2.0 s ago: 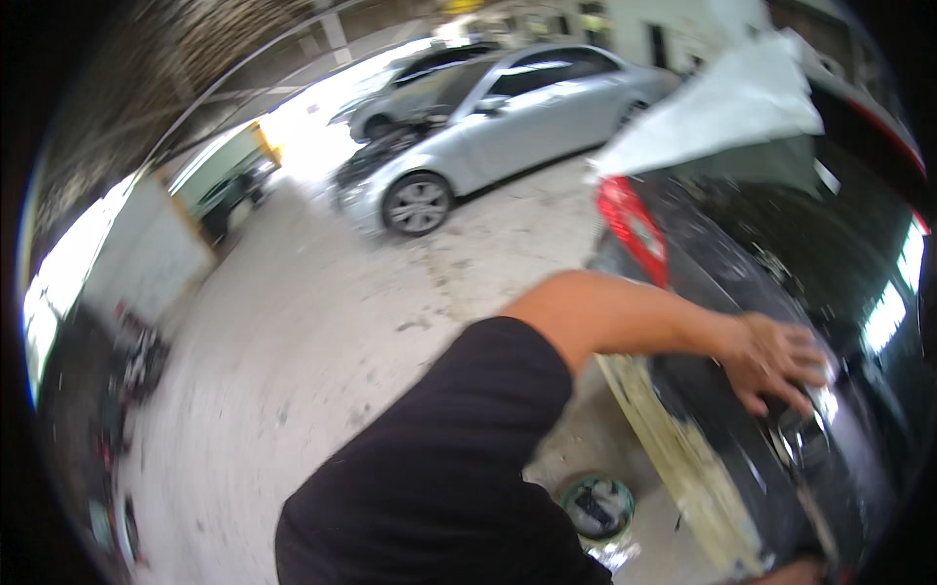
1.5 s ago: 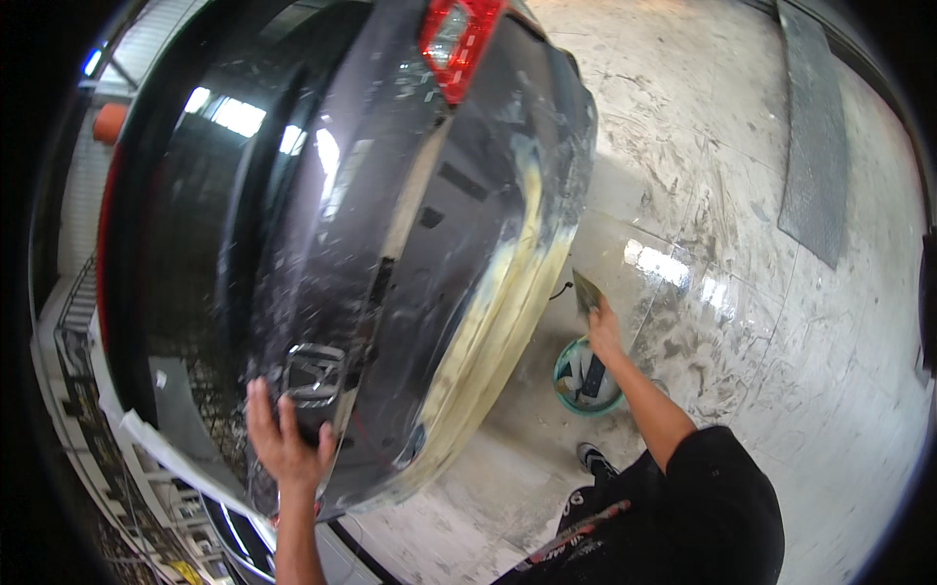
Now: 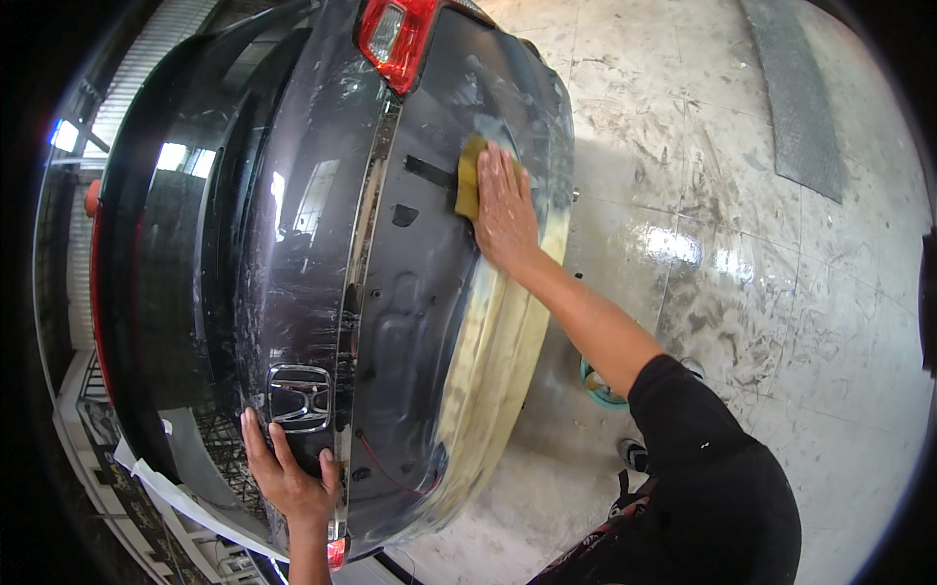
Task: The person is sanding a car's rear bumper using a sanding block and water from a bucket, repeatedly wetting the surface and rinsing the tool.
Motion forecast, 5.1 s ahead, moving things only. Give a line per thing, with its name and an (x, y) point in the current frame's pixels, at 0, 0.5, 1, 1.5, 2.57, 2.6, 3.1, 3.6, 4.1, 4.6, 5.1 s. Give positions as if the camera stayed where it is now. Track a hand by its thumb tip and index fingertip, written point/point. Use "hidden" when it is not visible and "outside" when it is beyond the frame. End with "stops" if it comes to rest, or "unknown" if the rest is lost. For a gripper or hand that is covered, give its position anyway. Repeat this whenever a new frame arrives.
yellow sandpaper sheet: (476, 178) (493, 209) (470, 201) (487, 174) (464, 190) (464, 179) (454, 111) (454, 121) (464, 73) (511, 205) (519, 164)
right hand: (493, 215)/(489, 160) (491, 234)/(498, 181) (449, 227)/(480, 174) (432, 186)/(482, 147) (436, 215)/(471, 167) (433, 205)/(468, 156) (448, 155)/(477, 110) (435, 154)/(469, 107) (439, 112)/(457, 71) (483, 207)/(511, 175) (483, 159)/(511, 131)

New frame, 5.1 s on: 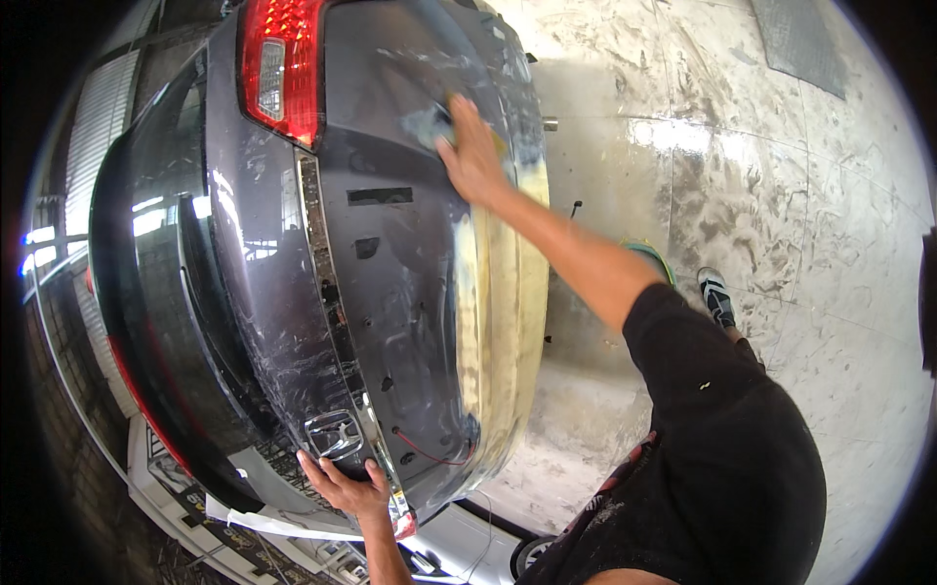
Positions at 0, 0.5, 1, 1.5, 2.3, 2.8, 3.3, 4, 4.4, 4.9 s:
yellow sandpaper sheet: (473, 132) (417, 94) (485, 157) (490, 117) (501, 340) (493, 211) (488, 138) (483, 111) (481, 90) (481, 95)
left hand: (365, 461)/(316, 455) (367, 464)/(318, 457) (364, 467)/(317, 460) (361, 461)/(311, 455) (352, 466)/(298, 444) (353, 476)/(295, 456) (365, 479)/(309, 463) (368, 478)/(310, 460) stops
right hand: (433, 141)/(455, 97) (378, 131)/(405, 77) (450, 173)/(476, 131) (458, 144)/(483, 102) (477, 360)/(485, 314) (472, 228)/(485, 175) (480, 163)/(488, 120) (475, 141)/(480, 102) (482, 130)/(485, 92) (471, 127)/(480, 89)

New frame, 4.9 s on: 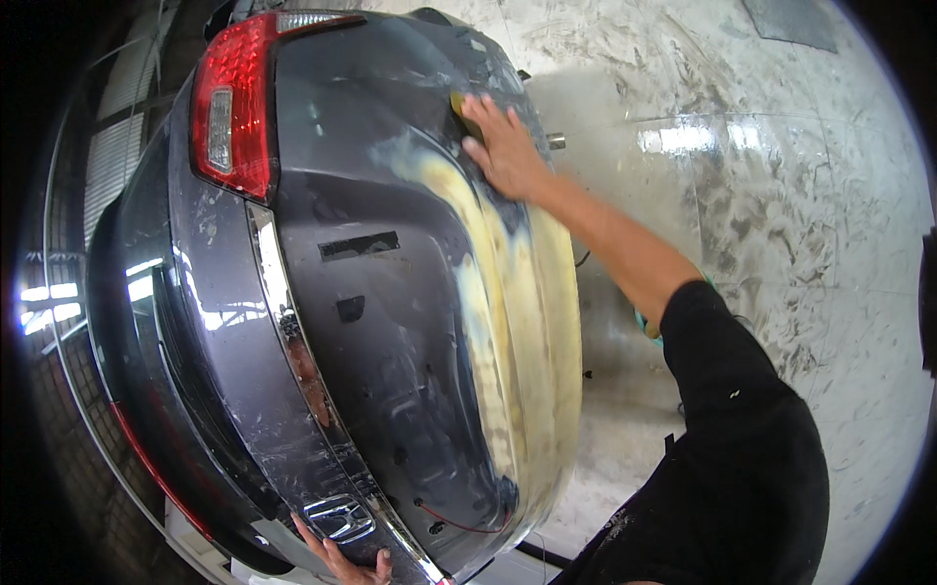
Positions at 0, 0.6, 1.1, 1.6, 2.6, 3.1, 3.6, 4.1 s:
yellow sandpaper sheet: (468, 117) (479, 132) (476, 76) (433, 108) (528, 396) (535, 501) (545, 426) (552, 345)
left hand: (390, 550)/(321, 533) (394, 555)/(322, 538) (384, 553)/(319, 536) (384, 553)/(317, 537) (363, 528)/(305, 516) (343, 509)/(287, 495) (345, 511)/(290, 496) (357, 519)/(299, 509)
right hand: (464, 155)/(467, 111) (466, 147)/(473, 108) (467, 110)/(481, 78) (419, 142)/(421, 94) (500, 417)/(521, 367) (510, 511)/(523, 478) (528, 447)/(541, 413) (531, 380)/(543, 339)

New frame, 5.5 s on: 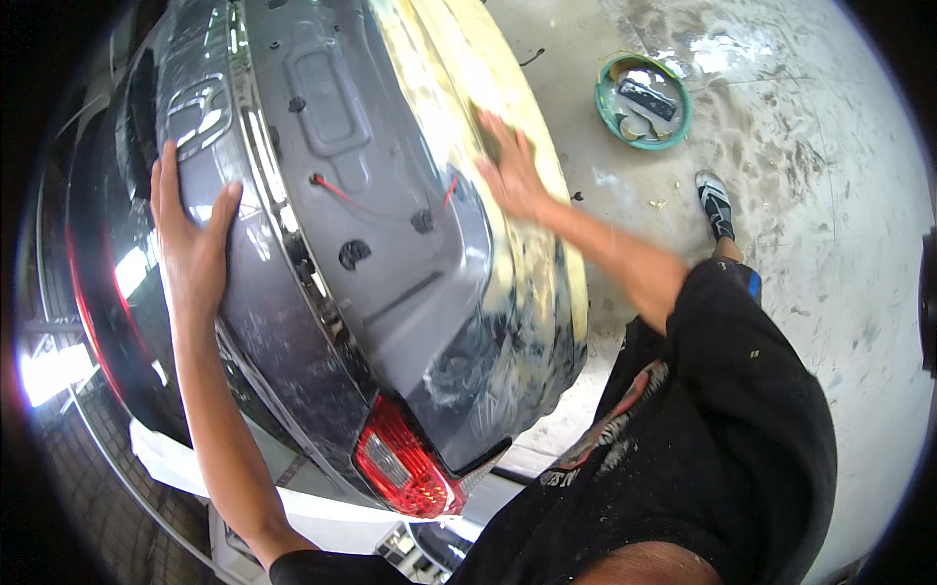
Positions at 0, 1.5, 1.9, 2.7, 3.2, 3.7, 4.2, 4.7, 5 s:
yellow sandpaper sheet: (498, 142) (514, 202) outside (646, 119) outside outside outside outside outside
left hand: (233, 179)/(174, 139) (227, 181)/(170, 142) (230, 240)/(157, 210) (158, 424)/(128, 408) (198, 303)/(160, 320) (208, 264)/(158, 298) (215, 265)/(168, 299) (218, 275)/(173, 308) (221, 281)/(177, 312)
right hand: (477, 166)/(489, 120) (494, 226)/(499, 176) outside/(495, 6) (646, 118)/(634, 118) (403, 11)/outside outside outside outside outside

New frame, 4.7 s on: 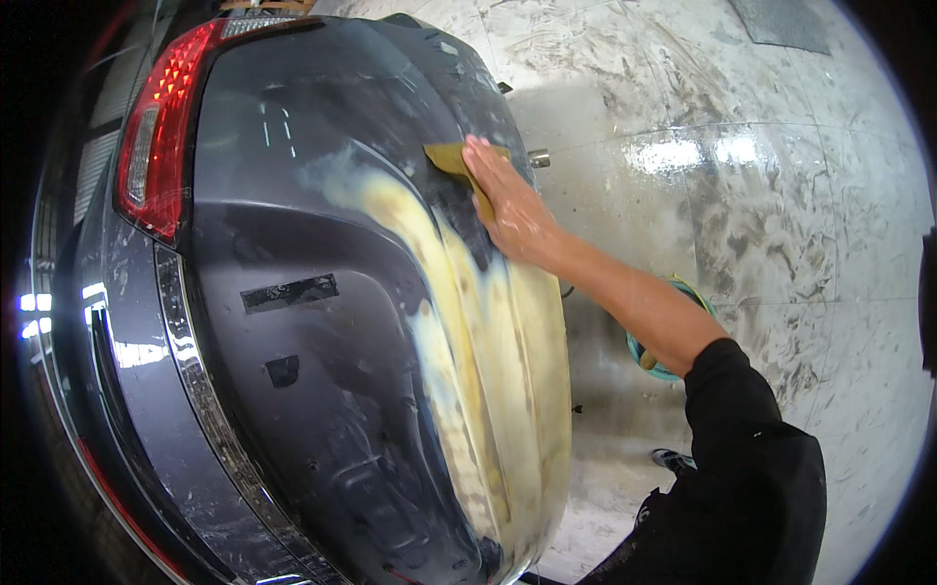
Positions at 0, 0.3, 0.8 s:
yellow sandpaper sheet: (464, 170) (469, 169) (487, 248)
right hand: (472, 189)/(470, 137) (476, 194)/(473, 140) (493, 250)/(473, 201)

